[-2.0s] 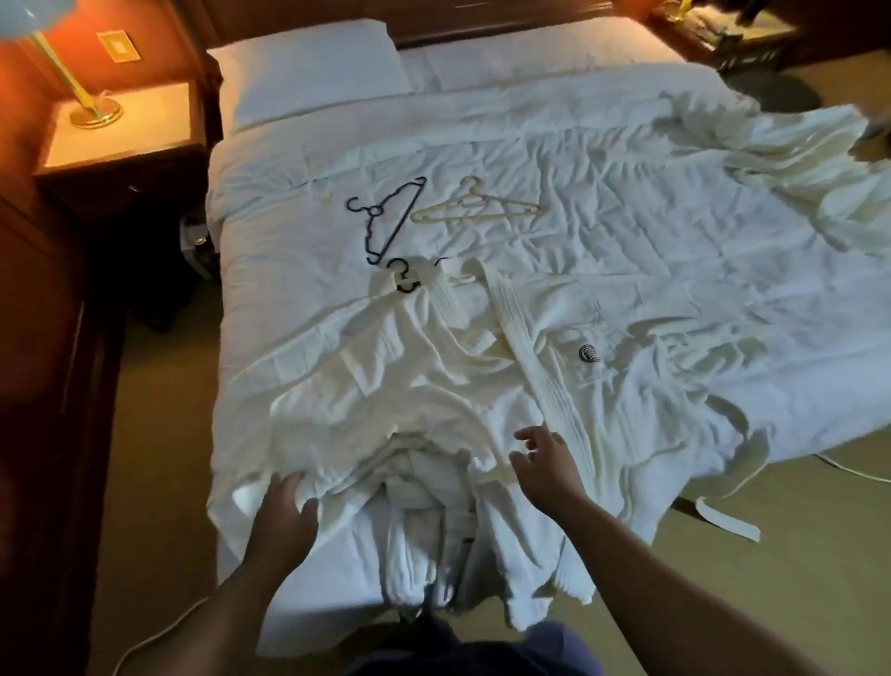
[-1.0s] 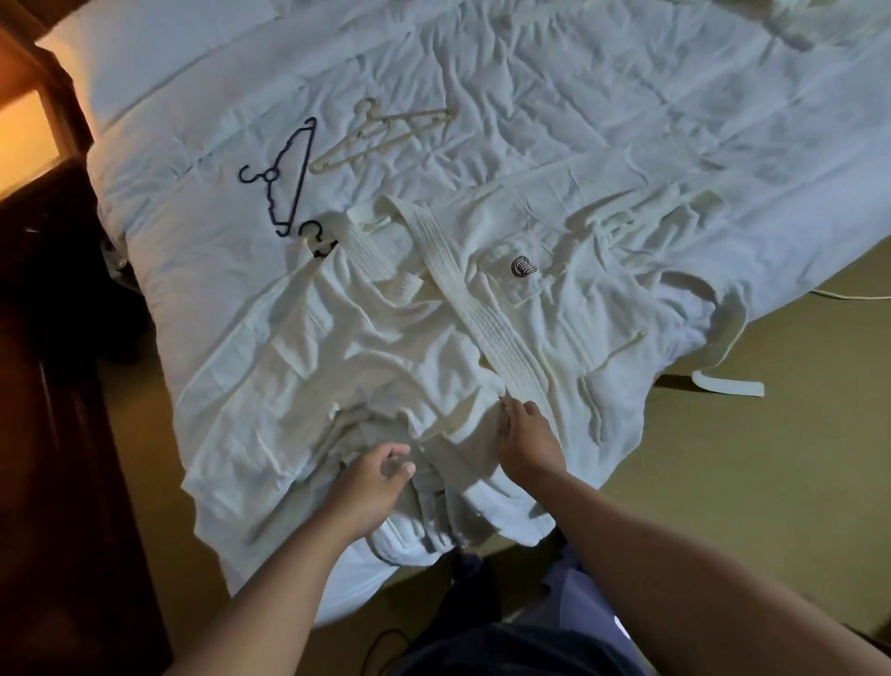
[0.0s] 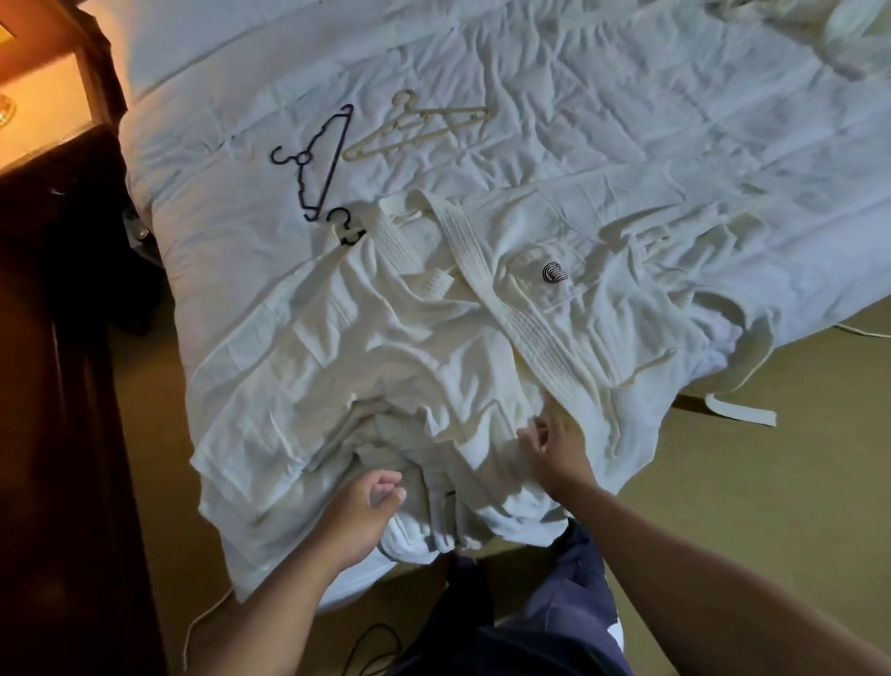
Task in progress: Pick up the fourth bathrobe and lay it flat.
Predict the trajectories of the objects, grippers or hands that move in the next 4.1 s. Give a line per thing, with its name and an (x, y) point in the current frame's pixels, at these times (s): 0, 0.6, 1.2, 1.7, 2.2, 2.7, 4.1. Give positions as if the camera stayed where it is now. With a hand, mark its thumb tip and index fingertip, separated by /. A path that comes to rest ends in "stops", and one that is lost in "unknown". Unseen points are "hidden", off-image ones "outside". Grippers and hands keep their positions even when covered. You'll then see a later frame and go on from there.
white bathrobe with belt and chest logo: (473, 342) (485, 346) (496, 345) (506, 350) (530, 355) (493, 357) (459, 406)
left hand: (401, 489)/(404, 477) (425, 476)/(426, 471) (463, 479)/(451, 470) (481, 453)/(472, 471) (472, 464)/(459, 480) (524, 438)/(525, 439) (229, 615)/(238, 584)
right hand: (522, 431)/(533, 430) (554, 405)/(564, 429) (648, 467)/(648, 488) (675, 531)/(679, 536) (747, 473)/(747, 454) (530, 497)/(546, 459) (569, 629)/(549, 556)

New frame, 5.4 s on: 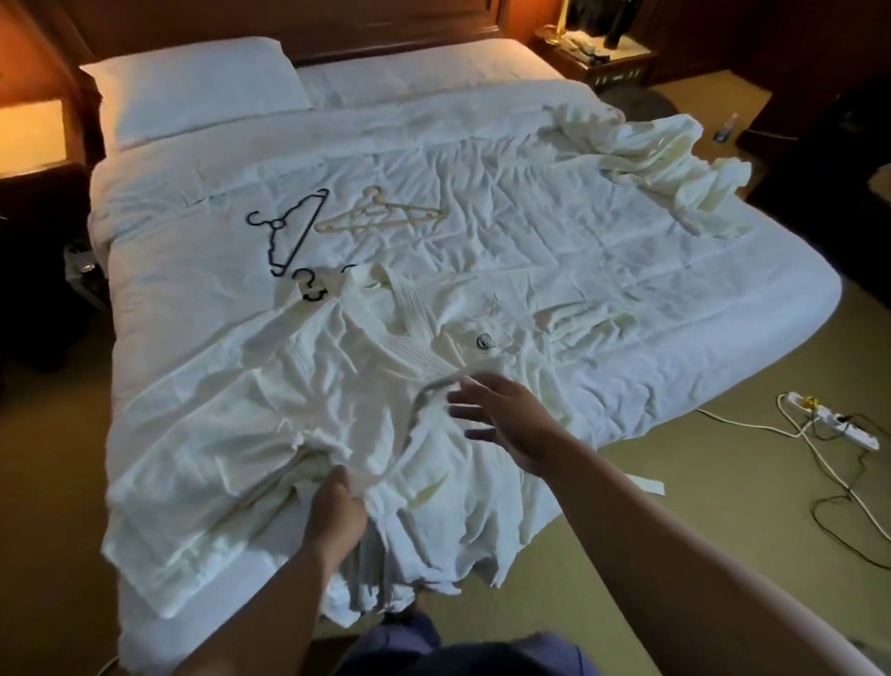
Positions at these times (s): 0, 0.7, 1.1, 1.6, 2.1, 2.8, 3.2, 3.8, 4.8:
white bathrobe with belt and chest logo: (411, 411) (461, 369) (478, 352) (495, 349) (420, 402) (409, 418) (439, 404) (683, 377) (689, 399)
left hand: (355, 493)/(354, 483) (449, 415)/(445, 409) (451, 392)/(438, 385) (330, 414)/(341, 412) (249, 559)/(280, 557) outside (100, 396)/(99, 373) outside/(609, 50) (659, 82)/(641, 90)
right hand: (465, 384)/(458, 380) (582, 404)/(576, 416) (611, 364)/(610, 358) (628, 128)/(611, 103) (384, 499)/(350, 432) (385, 513)/(364, 476) (450, 282)/(443, 256) (808, 7)/outside (607, 216)/(627, 239)

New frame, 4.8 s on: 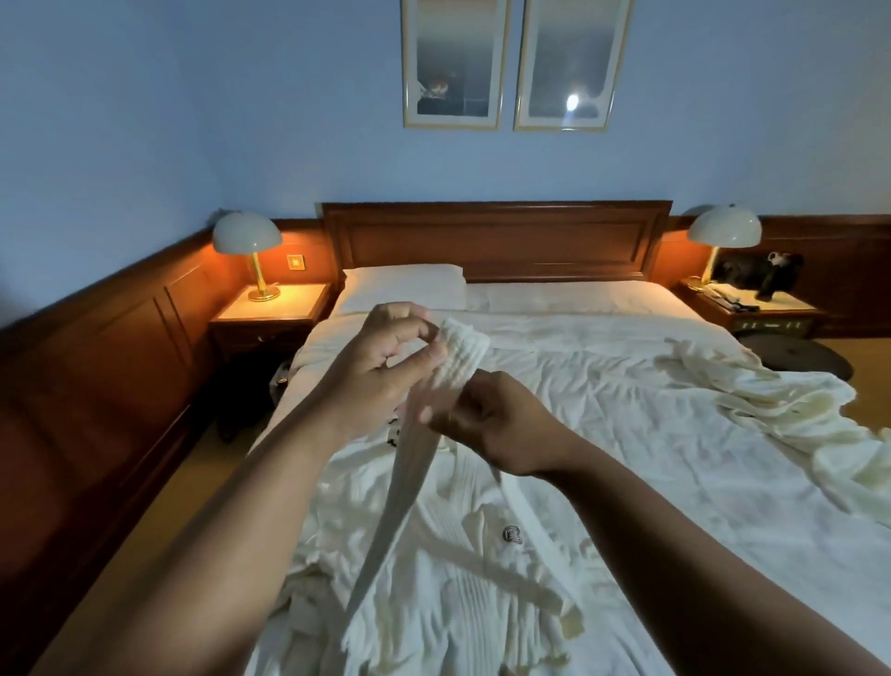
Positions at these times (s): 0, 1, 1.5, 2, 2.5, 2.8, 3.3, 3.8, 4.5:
white bathrobe with belt and chest logo: (452, 557) (449, 573) (437, 591) (448, 579) (434, 584) (434, 586) (436, 592) (445, 596) (446, 585)
left hand: (444, 350)/(449, 351) (357, 401)/(353, 414) (371, 463)/(375, 491) (365, 448)/(375, 472) (373, 461)/(384, 480) (377, 497)/(362, 522) (300, 513)/(299, 524) (284, 622)/(301, 603) (266, 634)/(267, 642)
right hand: (424, 411)/(453, 431) (361, 400)/(392, 400) (387, 526)/(407, 491) (368, 554)/(357, 564) (389, 501)/(405, 469) (410, 521)/(400, 540) (555, 563)/(548, 564) (596, 664)/(592, 638) (579, 642)/outside

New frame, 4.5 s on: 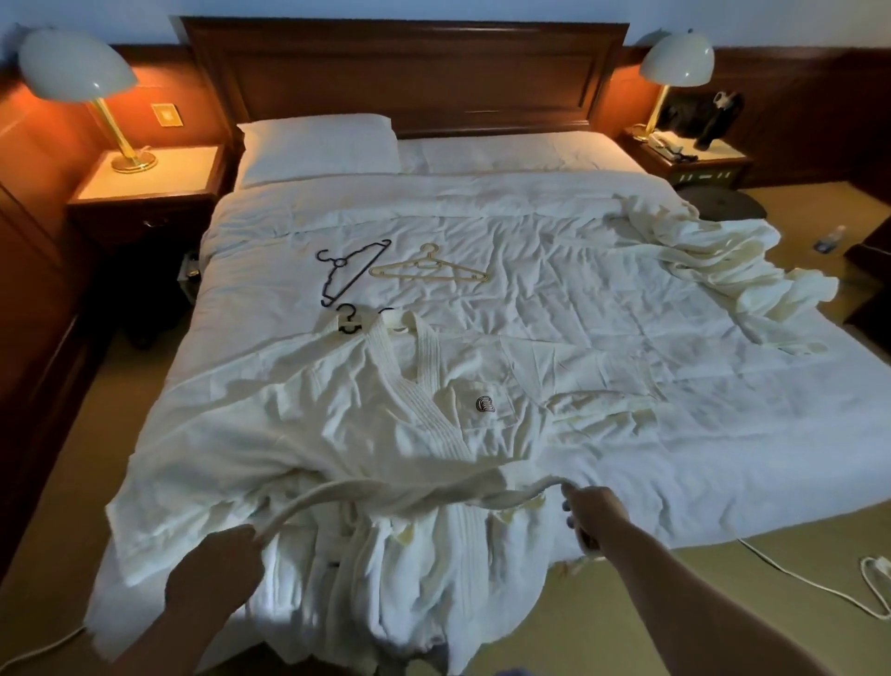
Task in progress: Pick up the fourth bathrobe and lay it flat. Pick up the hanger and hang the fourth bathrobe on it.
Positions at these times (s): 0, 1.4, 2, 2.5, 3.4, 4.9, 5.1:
cream plastic hanger: (429, 266) (429, 266) (429, 266) (429, 266) (432, 275) (446, 367) (463, 389)
left hand: (254, 545)/(257, 552) (461, 498)/(470, 494) (415, 334)/(422, 335) (395, 291)/(397, 294) (388, 300)/(391, 295) (422, 384)/(408, 420) (435, 378)/(403, 396)
right hand: (566, 490)/(566, 524) (551, 477)/(540, 465) (496, 333)/(488, 331) (458, 280)/(457, 281) (458, 300)/(467, 300) (521, 384)/(508, 328) (534, 384)/(547, 366)

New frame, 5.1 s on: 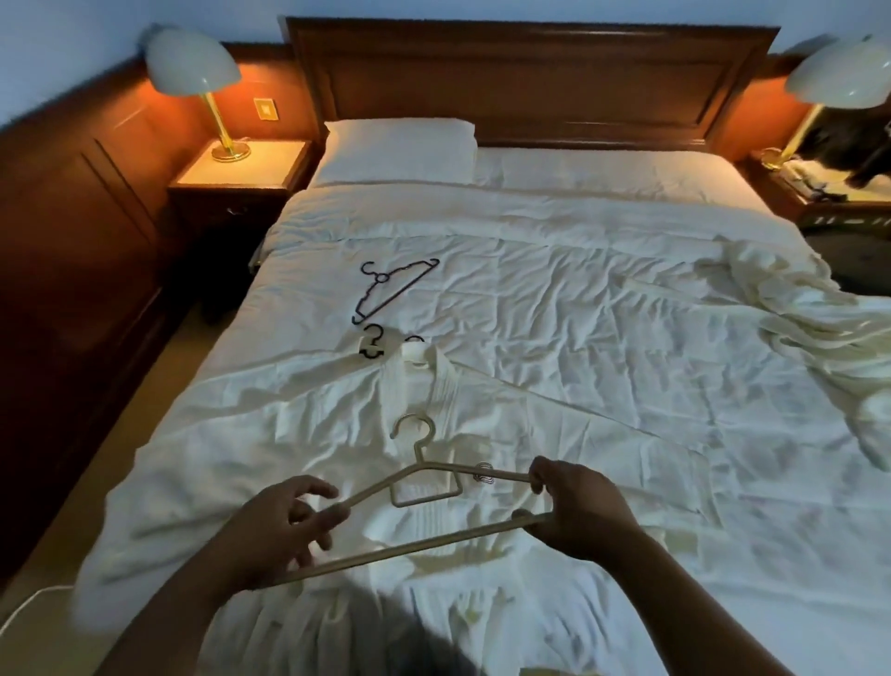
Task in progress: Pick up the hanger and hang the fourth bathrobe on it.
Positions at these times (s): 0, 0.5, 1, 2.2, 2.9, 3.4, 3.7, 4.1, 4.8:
white bathrobe with belt and chest logo: (418, 509) (418, 509) (418, 509) (404, 525) (422, 527) (423, 520) (425, 517) (423, 521) (430, 502)
cream plastic hanger: (423, 495) (485, 483) (463, 404) (422, 364) (407, 375) (396, 377) (403, 386) (406, 384) (416, 377)
left hand: (355, 507)/(339, 500) (404, 540)/(403, 447) (392, 415)/(400, 362) (385, 361)/(397, 365) (395, 369)/(390, 373) (366, 386)/(369, 378) (384, 400)/(390, 382) (381, 383)/(390, 383) (394, 370)/(397, 375)
right hand: (512, 510)/(537, 486) (557, 566)/(577, 504) (497, 468)/(532, 440) (458, 394)/(467, 373) (459, 388)/(463, 388) (468, 390)/(478, 386) (444, 372)/(443, 365) (417, 367)/(419, 369) (425, 345)/(424, 342)

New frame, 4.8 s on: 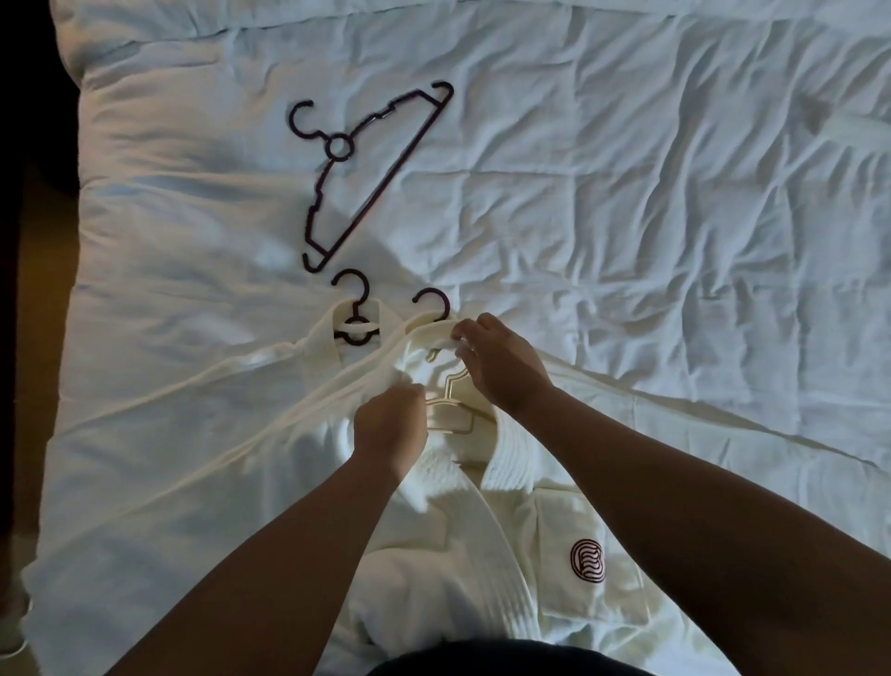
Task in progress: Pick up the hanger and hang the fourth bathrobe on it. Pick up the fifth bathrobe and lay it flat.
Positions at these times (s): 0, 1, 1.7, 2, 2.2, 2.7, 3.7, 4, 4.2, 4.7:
white bathrobe with belt and chest logo: (480, 537) (474, 533) (449, 519) stops
cream plastic hanger: (451, 413) (444, 387) (447, 353) stops
left hand: (409, 403)/(416, 406) (422, 383)/(395, 338) (431, 405)/(414, 379) (392, 483)/(383, 475) (372, 513)/(364, 492) outside outside outside outside outside
right hand: (461, 352)/(457, 341) (480, 388)/(457, 353) (518, 419)/(507, 385) (520, 467)/(509, 433) (525, 521)/(514, 491) outside outside outside outside outside

